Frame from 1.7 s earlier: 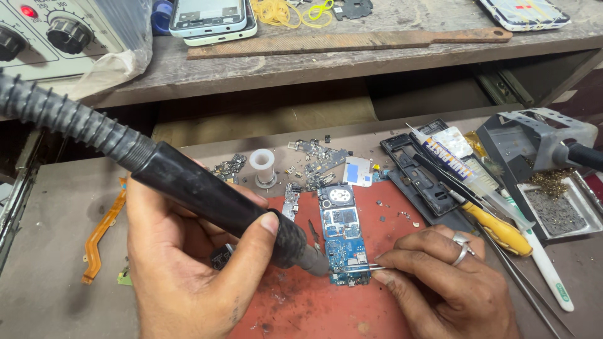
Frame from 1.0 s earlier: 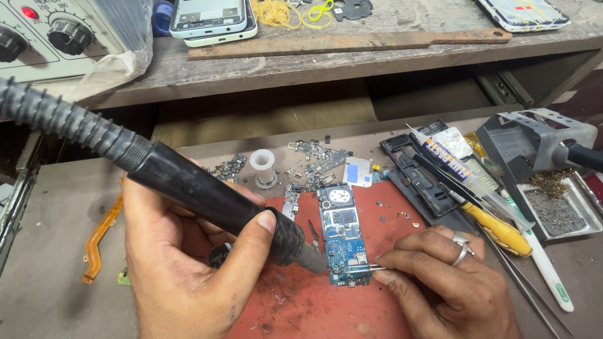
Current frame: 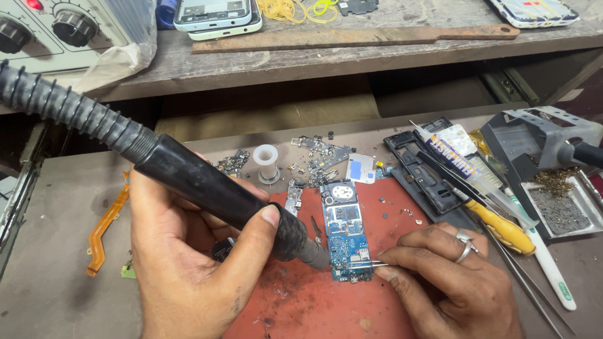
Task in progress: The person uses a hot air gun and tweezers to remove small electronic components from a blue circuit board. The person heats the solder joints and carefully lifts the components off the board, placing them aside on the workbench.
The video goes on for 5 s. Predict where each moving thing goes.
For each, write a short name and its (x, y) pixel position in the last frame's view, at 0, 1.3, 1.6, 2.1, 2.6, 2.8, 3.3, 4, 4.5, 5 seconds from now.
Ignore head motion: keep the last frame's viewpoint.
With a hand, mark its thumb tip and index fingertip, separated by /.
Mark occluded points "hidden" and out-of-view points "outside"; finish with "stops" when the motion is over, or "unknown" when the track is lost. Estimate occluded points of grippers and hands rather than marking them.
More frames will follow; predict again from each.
left hand: (267, 213)/(203, 162) (265, 216)/(199, 166) (265, 217)/(200, 168) (267, 218)/(200, 167) (268, 219)/(202, 165) (268, 220)/(202, 167) (267, 221)/(204, 169) (268, 219)/(208, 172) stops
right hand: (383, 273)/(388, 257) (384, 278)/(388, 266) stops

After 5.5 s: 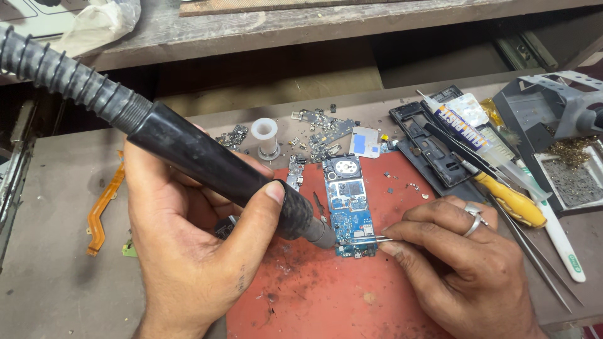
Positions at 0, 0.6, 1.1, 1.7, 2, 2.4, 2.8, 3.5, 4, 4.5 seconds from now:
black hot air gun: (220, 172) (218, 171) (213, 169) (215, 170) (215, 169) (215, 168) (214, 166) (207, 164) stops
thin metal tweezers: (376, 239) (375, 239) (377, 239) (378, 240) (377, 239) (377, 240) (377, 239) (387, 235) (380, 223) (382, 223)
left hand: (267, 189)/(198, 135) (267, 184)/(198, 129) (263, 183)/(193, 128) (263, 182)/(195, 130) (263, 183)/(194, 131) (264, 182)/(195, 129) (261, 183)/(192, 133) (260, 178)/(182, 123) stops
right hand: (386, 249)/(393, 237) (388, 249)/(393, 237) (387, 248)/(394, 236) (387, 249)/(394, 237) (388, 250)/(392, 236) (388, 249)/(393, 236) (388, 249)/(393, 235) (392, 243)/(397, 228) (393, 234)/(393, 221) (391, 235)/(393, 224)

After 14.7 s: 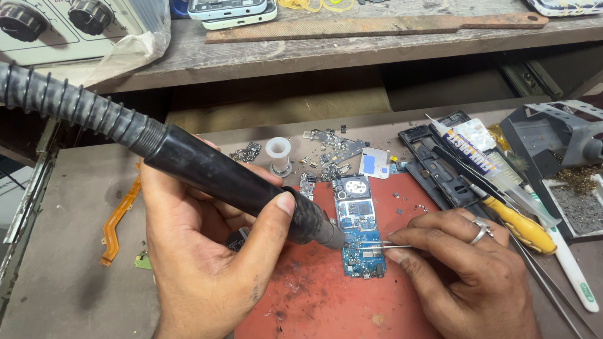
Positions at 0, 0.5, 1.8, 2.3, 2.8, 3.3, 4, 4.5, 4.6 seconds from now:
thin metal tweezers: (385, 245) (384, 244) (383, 244) (382, 244) (382, 243) (399, 237) (430, 229) (433, 229) (435, 230)
right hand: (393, 254)/(397, 241) (392, 253)/(396, 240) (391, 254)/(395, 239) (390, 254)/(395, 239) (393, 252)/(397, 239) (414, 246)/(413, 232) (446, 235)/(450, 221) (447, 236)/(453, 223) (450, 237)/(456, 224)

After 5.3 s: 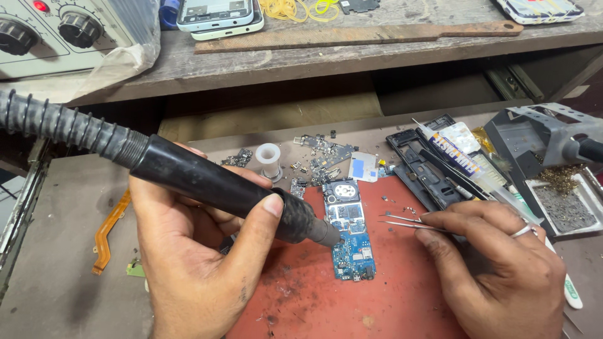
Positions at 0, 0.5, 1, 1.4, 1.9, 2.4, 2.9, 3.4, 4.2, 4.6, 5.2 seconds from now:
black hot air gun: (222, 188) (222, 185) (244, 191) (242, 187) stops
thin metal tweezers: (415, 222) (425, 208) (420, 215) (423, 216) (421, 216) (421, 216) (419, 216) (417, 218) (389, 222) stops
left hand: (269, 202)/(201, 156) (270, 199)/(199, 161) (296, 215)/(224, 153) (296, 211)/(193, 118) (294, 210)/(183, 115) stops
right hand: (429, 233)/(436, 216) (437, 216)/(446, 202) (431, 222)/(440, 205) (433, 224)/(443, 208) (431, 223)/(441, 207) (430, 224)/(437, 208) (432, 227)/(439, 213) (431, 230)/(437, 216) (406, 230)/(405, 217) stops

